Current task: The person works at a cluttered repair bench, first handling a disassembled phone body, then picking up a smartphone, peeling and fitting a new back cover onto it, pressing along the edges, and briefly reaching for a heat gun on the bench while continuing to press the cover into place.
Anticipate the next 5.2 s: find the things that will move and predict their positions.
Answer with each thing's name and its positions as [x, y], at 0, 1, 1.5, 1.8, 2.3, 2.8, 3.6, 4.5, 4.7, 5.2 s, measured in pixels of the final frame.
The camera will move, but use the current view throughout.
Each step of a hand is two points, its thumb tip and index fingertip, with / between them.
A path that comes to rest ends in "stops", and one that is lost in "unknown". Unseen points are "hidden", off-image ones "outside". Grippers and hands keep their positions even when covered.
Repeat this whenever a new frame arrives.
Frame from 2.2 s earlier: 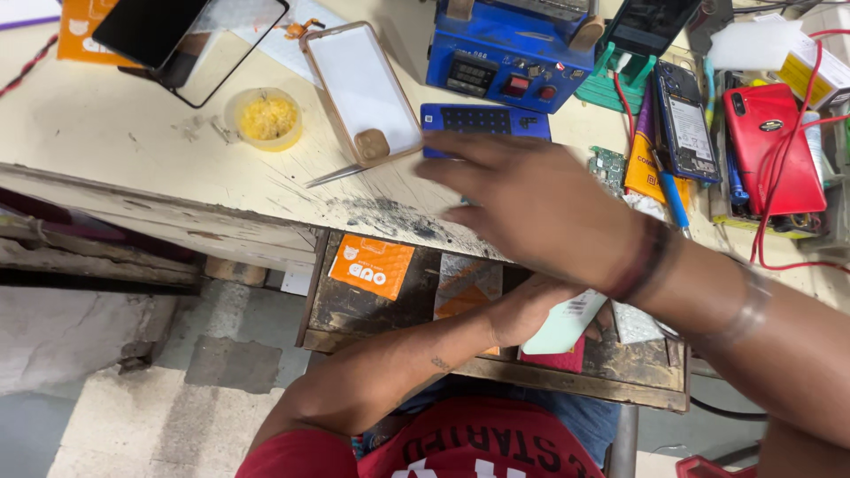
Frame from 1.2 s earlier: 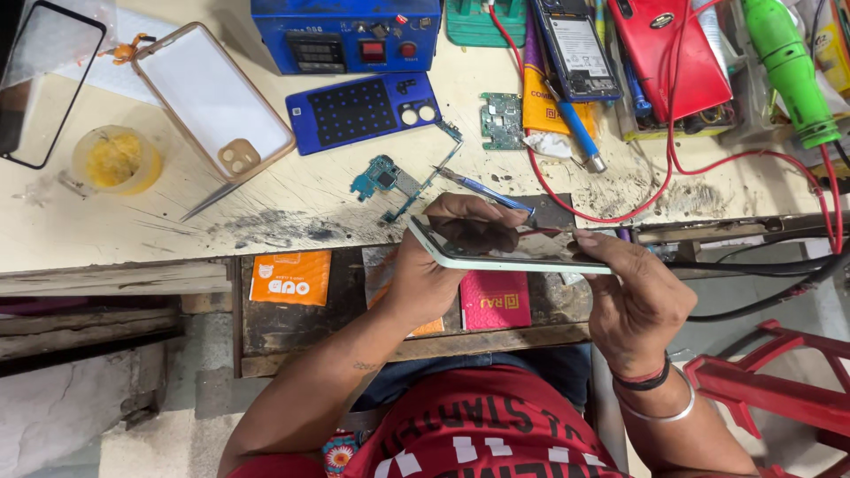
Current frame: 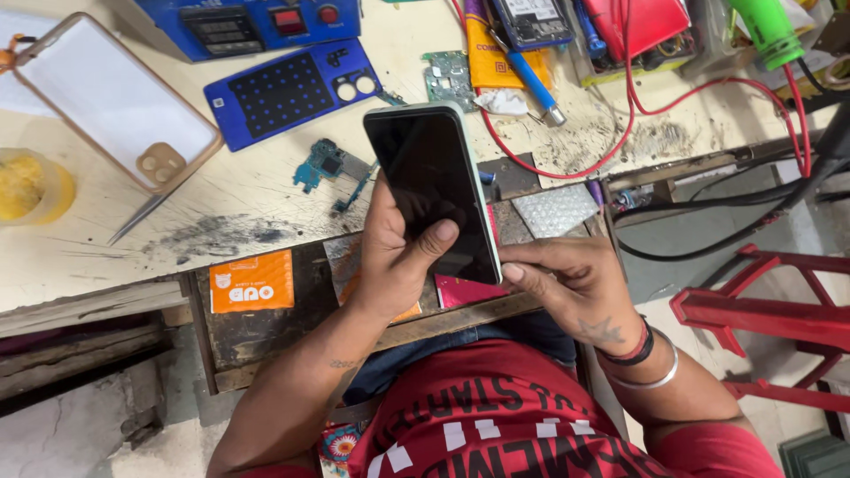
mint green smartphone: [433, 194] [444, 198] [450, 199] [448, 198] [450, 198] [448, 195] [442, 195] [451, 199] [452, 201] [445, 198]
left hand: [454, 224]/[424, 149] [461, 227]/[440, 162] [462, 227]/[444, 166] [461, 225]/[442, 166] [462, 222]/[442, 171] [464, 216]/[441, 171] [462, 216]/[433, 185] [467, 221]/[445, 178] [467, 221]/[444, 181] [464, 220]/[434, 183]
right hand: [510, 273]/[500, 256] [500, 272]/[500, 269] [496, 269]/[495, 269] [494, 267]/[495, 266] [494, 260]/[495, 258] [493, 253]/[494, 252] [503, 249]/[496, 231] [498, 255]/[493, 256] [498, 254]/[494, 255] [496, 247]/[491, 245]

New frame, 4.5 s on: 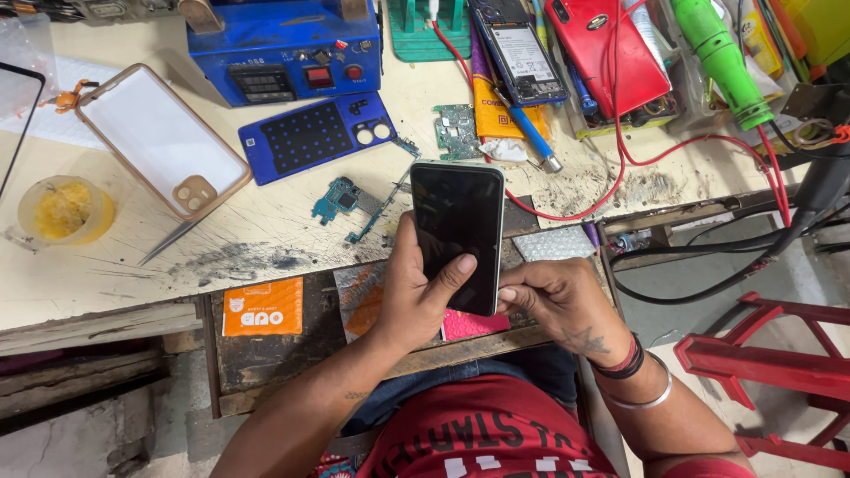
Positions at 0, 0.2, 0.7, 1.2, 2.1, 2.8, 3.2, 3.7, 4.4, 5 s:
mint green smartphone: [457, 236] [457, 238] [451, 235] [447, 234] [440, 235] [484, 269] [490, 268] stops
left hand: [472, 257]/[452, 217] [472, 257]/[451, 220] [469, 256]/[442, 221] [467, 253]/[439, 227] [460, 253]/[438, 214] [475, 258]/[493, 244] [482, 259]/[498, 242] [483, 258]/[497, 240] [485, 258]/[492, 238] [493, 269]/[493, 237]
right hand: [500, 291]/[495, 292] [500, 290]/[496, 291] [498, 283]/[493, 281] [501, 283]/[497, 270] [497, 295]/[495, 293] [515, 346]/[499, 335] [506, 356]/[478, 341] [506, 350]/[481, 337] [513, 351]/[488, 332] [515, 357]/[496, 339]

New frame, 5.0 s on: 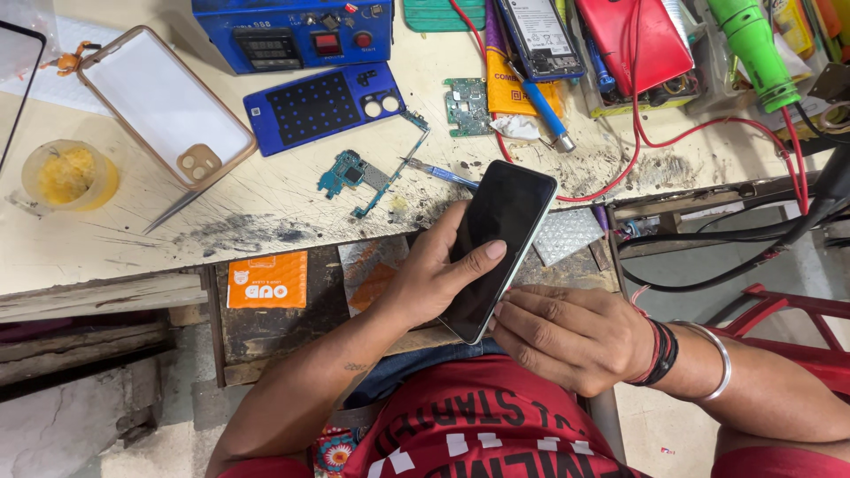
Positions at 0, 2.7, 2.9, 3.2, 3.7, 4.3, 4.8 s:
mint green smartphone: [498, 251] [462, 238] [457, 236] [443, 240] [431, 237] stops
left hand: [499, 248]/[500, 217] [469, 239]/[462, 192] [467, 238]/[459, 190] [448, 245]/[433, 194] [435, 244]/[430, 204] [438, 247]/[433, 205] [443, 243]/[438, 211]

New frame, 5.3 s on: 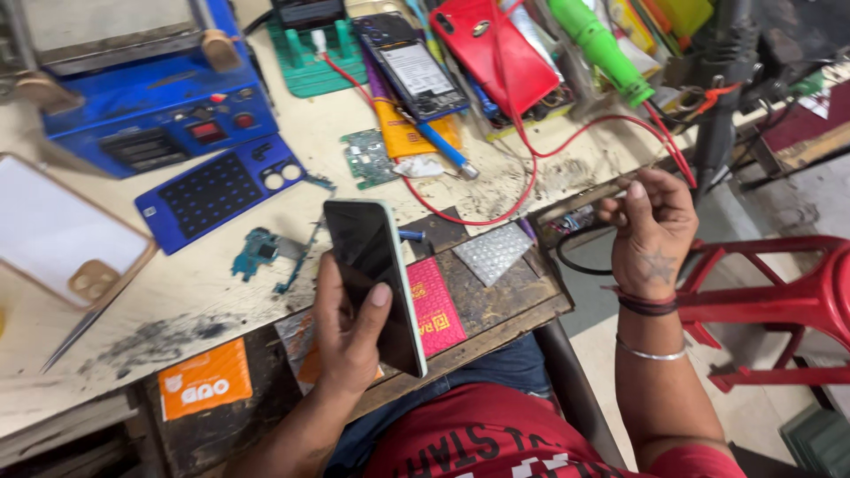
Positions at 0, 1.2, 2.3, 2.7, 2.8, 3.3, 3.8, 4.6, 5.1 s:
mint green smartphone: [376, 284] [371, 276] [363, 263] [367, 265] [367, 264] [371, 266] [375, 266] [359, 269] [359, 268]
SIM ejector pin on a rubber band tether: [622, 194] [613, 190] [584, 199] [663, 87] [662, 79] hidden hidden [675, 178] [687, 126]
green handheld electric tool: [598, 46] [598, 46] [598, 46] [577, 33] [579, 30] outside [570, 27] stops
left hand: [382, 288]/[368, 244] [384, 281]/[356, 229] [396, 278]/[353, 237] [399, 280]/[358, 237] [400, 280]/[358, 236] [403, 279]/[364, 234] [407, 278]/[368, 230] [393, 289]/[351, 239] [393, 289]/[350, 240]
right hand: [637, 189]/[642, 178] [546, 267]/[544, 259] [489, 255]/[497, 251] [598, 122]/[600, 109] [605, 115]/[602, 101] [593, 52]/[599, 39] [605, 77]/[613, 72] [646, 246]/[641, 238] [685, 136]/[691, 135]

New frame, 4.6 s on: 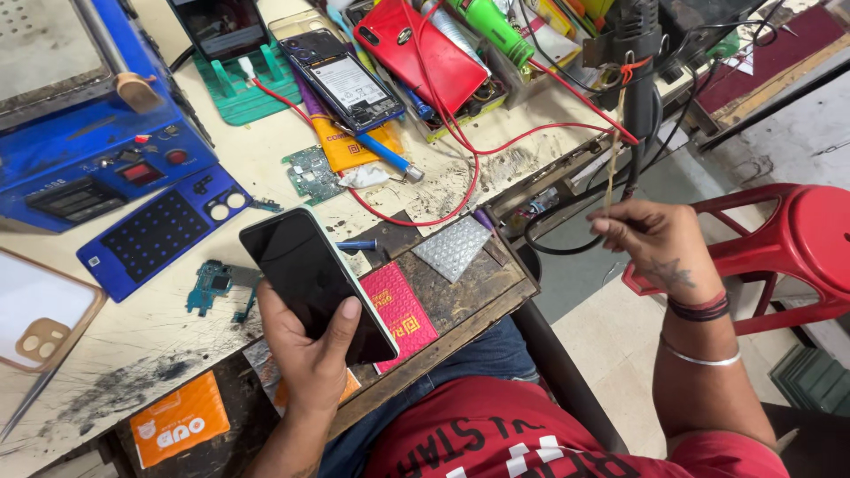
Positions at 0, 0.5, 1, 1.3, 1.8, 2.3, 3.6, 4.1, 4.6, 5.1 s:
mint green smartphone: [316, 285] [316, 285] [319, 285] [324, 286] [330, 282] [330, 280] [309, 285] [302, 290] stops
SIM ejector pin on a rubber band tether: [615, 153] [617, 102] [610, 109] [601, 101] [661, 101] [623, 127] [522, 180] [515, 199] [518, 207] [523, 188]
left hand: [352, 300]/[305, 258] [352, 300]/[304, 258] [354, 299]/[307, 258] [359, 299]/[307, 250] [363, 291]/[319, 248] [364, 288]/[320, 247] [348, 296]/[295, 254] [343, 305]/[290, 256] [349, 300]/[289, 256] [348, 293]/[283, 261]
right hand: [598, 221]/[594, 215] [616, 112]/[623, 110] [582, 134]/[618, 103] [577, 121]/[598, 107] [679, 124]/[667, 145] [613, 187]/[599, 198] [409, 300]/[418, 286] [401, 314]/[413, 301] [398, 316]/[406, 309] [390, 310]/[397, 303]

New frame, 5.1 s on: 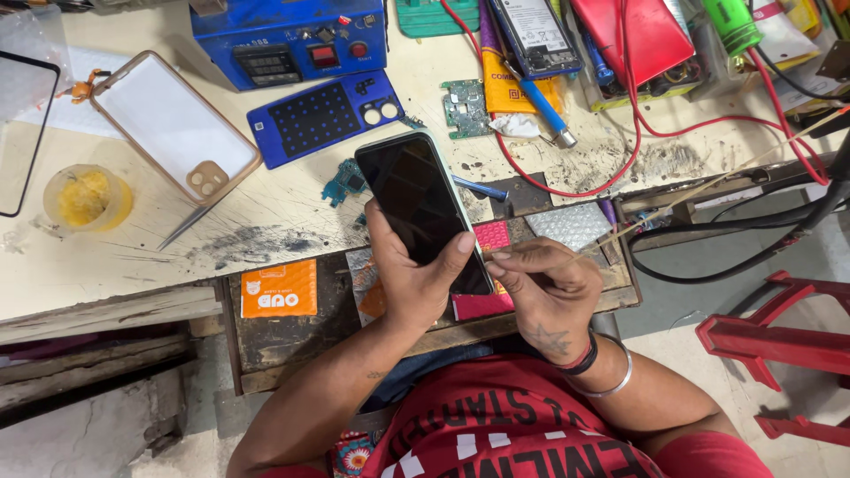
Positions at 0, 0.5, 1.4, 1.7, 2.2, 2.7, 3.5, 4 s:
mint green smartphone: [424, 212] [427, 213] [423, 206] [440, 209] [483, 214] [476, 215] [465, 217] [469, 213]
left hand: [469, 235]/[415, 184] [470, 234]/[416, 185] [469, 228]/[414, 185] [484, 231]/[426, 193] [508, 241]/[449, 198] stops
right hand: [494, 266]/[504, 263] [514, 262]/[524, 257] [513, 272]/[504, 251] [505, 269]/[498, 250] [510, 273]/[510, 244] [515, 273]/[510, 250] [515, 276]/[504, 259] [508, 282]/[505, 273]

